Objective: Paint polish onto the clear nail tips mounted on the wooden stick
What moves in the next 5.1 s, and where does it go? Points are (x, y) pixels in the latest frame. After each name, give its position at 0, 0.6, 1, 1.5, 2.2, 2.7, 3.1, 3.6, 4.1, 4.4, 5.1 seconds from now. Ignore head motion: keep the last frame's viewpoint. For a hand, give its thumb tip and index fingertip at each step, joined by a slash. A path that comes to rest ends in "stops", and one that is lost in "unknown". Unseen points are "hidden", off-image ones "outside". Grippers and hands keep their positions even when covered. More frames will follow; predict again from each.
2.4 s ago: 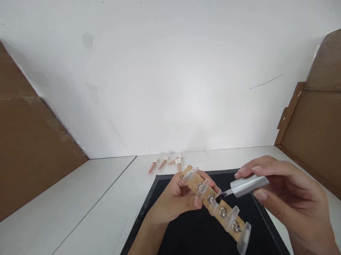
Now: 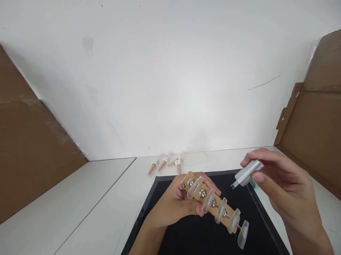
wooden stick with clear nail tips: (212, 203) (208, 206) (210, 201) (210, 200) (212, 195) (207, 200) (211, 195) (207, 194) (203, 201) (209, 203) (212, 201)
silver-capped nail polish brush: (247, 174) (244, 175) (241, 180) (241, 184) (239, 181) (243, 172) (236, 179) (236, 178) (239, 182) (241, 186) (241, 189)
left hand: (210, 215)/(216, 195) (207, 219)/(213, 198) (209, 214)/(216, 195) (207, 214)/(215, 195) (202, 195)/(214, 180) (195, 199)/(207, 184) (197, 191)/(211, 177) (192, 186)/(206, 180) (189, 188)/(205, 183) (196, 198)/(207, 184) (200, 195)/(211, 182)
right hand: (250, 172)/(250, 159) (246, 171)/(246, 159) (238, 178)/(238, 164) (243, 181)/(240, 164) (245, 181)/(240, 164) (249, 173)/(246, 158) (236, 181)/(236, 165) (235, 182)/(238, 166) (240, 177)/(242, 170) (237, 175)/(245, 182) (235, 178)/(251, 187)

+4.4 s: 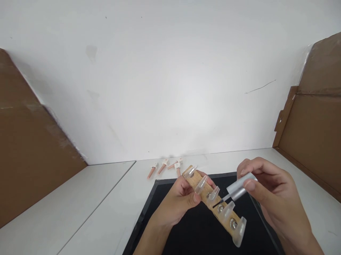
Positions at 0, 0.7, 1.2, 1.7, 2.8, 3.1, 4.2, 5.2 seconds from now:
wooden stick with clear nail tips: (212, 202) (215, 200) (216, 202) (218, 203) (214, 201) (216, 200) (206, 205) (206, 196)
silver-capped nail polish brush: (239, 187) (239, 189) (240, 191) (239, 194) (243, 194) (240, 193) (250, 171) (246, 180)
left hand: (201, 197)/(210, 186) (204, 195)/(213, 184) (206, 200)/(214, 185) (207, 202)/(216, 185) (204, 198)/(214, 185) (205, 197)/(214, 184) (196, 200)/(206, 188) (199, 196)/(205, 182)
right hand: (236, 178)/(242, 183) (234, 180)/(247, 187) (233, 178)/(249, 189) (236, 174)/(252, 192) (251, 173)/(260, 195) (240, 173)/(259, 195) (260, 155)/(257, 164) (244, 177)/(239, 173)

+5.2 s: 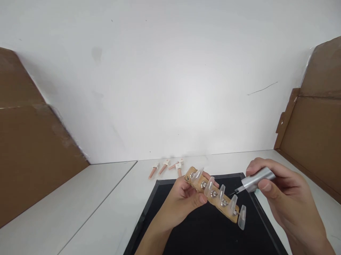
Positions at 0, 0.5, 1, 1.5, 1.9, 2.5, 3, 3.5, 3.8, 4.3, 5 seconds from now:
wooden stick with clear nail tips: (215, 196) (212, 192) (215, 199) (213, 198) (215, 200) (215, 196) (216, 203) (215, 198) (217, 199) (211, 208) (211, 204)
silver-capped nail polish brush: (256, 181) (251, 188) (250, 185) (254, 187) (250, 187) (251, 197) (252, 187) (252, 197) (251, 194) (256, 180) (247, 192)
left hand: (209, 196)/(214, 182) (215, 203)/(214, 187) (218, 212)/(218, 191) (215, 210)/(217, 192) (219, 214)/(220, 194) (219, 209)/(220, 191) (219, 217)/(221, 196) (221, 213)/(221, 191) (223, 214)/(224, 192) (213, 221)/(219, 199) (203, 205)/(215, 191)
right hand: (254, 178)/(248, 174) (246, 190)/(243, 184) (238, 183)/(244, 183) (247, 180)/(247, 184) (235, 181)/(242, 189) (233, 189)/(247, 200) (237, 179)/(248, 190) (237, 192)/(249, 200) (233, 194)/(246, 201) (242, 171)/(248, 180) (237, 191)/(237, 191)

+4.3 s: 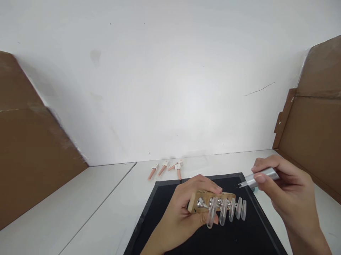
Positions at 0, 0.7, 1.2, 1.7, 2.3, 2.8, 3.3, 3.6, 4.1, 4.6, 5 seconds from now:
wooden stick with clear nail tips: (219, 204) (219, 200) (215, 203) (218, 209) (225, 201) (225, 199) (221, 205) (218, 206) (218, 210) (208, 200) (204, 203)
silver-capped nail polish brush: (259, 178) (253, 188) (260, 182) (255, 178) (254, 186) (252, 187) (254, 180) (258, 178) (257, 174) (258, 151) (260, 169)
left hand: (222, 216)/(226, 196) (213, 201)/(222, 188) (211, 205)/(217, 190) (215, 211)/(219, 196) (217, 191)/(225, 184) (215, 189)/(224, 183) (212, 192)/(222, 186) (208, 187)/(220, 185) (209, 192)/(220, 190) (199, 181)/(209, 181) (201, 192)/(207, 188)
right hand: (246, 170)/(252, 178) (244, 188)/(243, 188) (258, 177)/(251, 178) (245, 169)/(248, 175) (242, 180)/(245, 185) (241, 180)/(244, 187) (242, 173)/(246, 178) (244, 171)/(248, 175) (247, 168)/(249, 172) (253, 151)/(254, 156) (252, 167)/(252, 167)

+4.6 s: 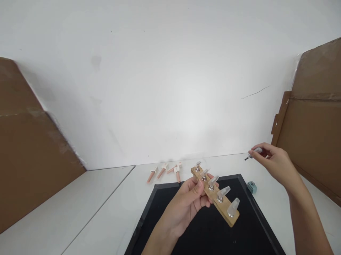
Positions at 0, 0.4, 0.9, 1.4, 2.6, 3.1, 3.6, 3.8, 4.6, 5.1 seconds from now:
wooden stick with clear nail tips: (214, 194) (212, 196) (214, 195) (216, 196) (215, 195) (215, 195) (214, 194) (213, 194) (205, 190) (197, 179)
silver-capped nail polish brush: (255, 152) (257, 169) (255, 174) (253, 178) hidden hidden (258, 173) (257, 170) (252, 168) (252, 163)
left hand: (207, 178)/(213, 179) (210, 186)/(213, 184) (212, 186)/(215, 185) (212, 186)/(215, 184) (213, 186)/(215, 184) (213, 186)/(215, 183) (211, 186)/(214, 182) (210, 185)/(213, 182) (198, 181)/(204, 179) (199, 171)/(202, 175)
right hand: (250, 152)/(251, 157) (250, 168)/(250, 167) unknown

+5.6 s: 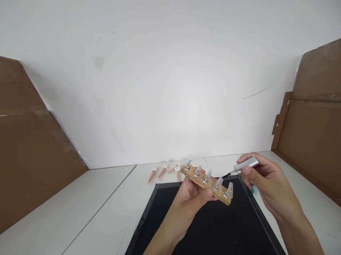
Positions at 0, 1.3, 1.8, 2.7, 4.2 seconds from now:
wooden stick with clear nail tips: (206, 183) (210, 185) (210, 185) (207, 191) (202, 193)
silver-capped nail polish brush: (244, 166) (246, 167) (245, 176) (248, 171) (250, 178)
left hand: (212, 183)/(208, 174) (219, 190)/(210, 174) (216, 191)/(209, 175) (214, 198)/(205, 179) (213, 199)/(201, 183)
right hand: (239, 164)/(235, 167) (242, 164)/(239, 170) (240, 178)/(237, 179) (242, 170)/(241, 174) (241, 174)/(242, 182)

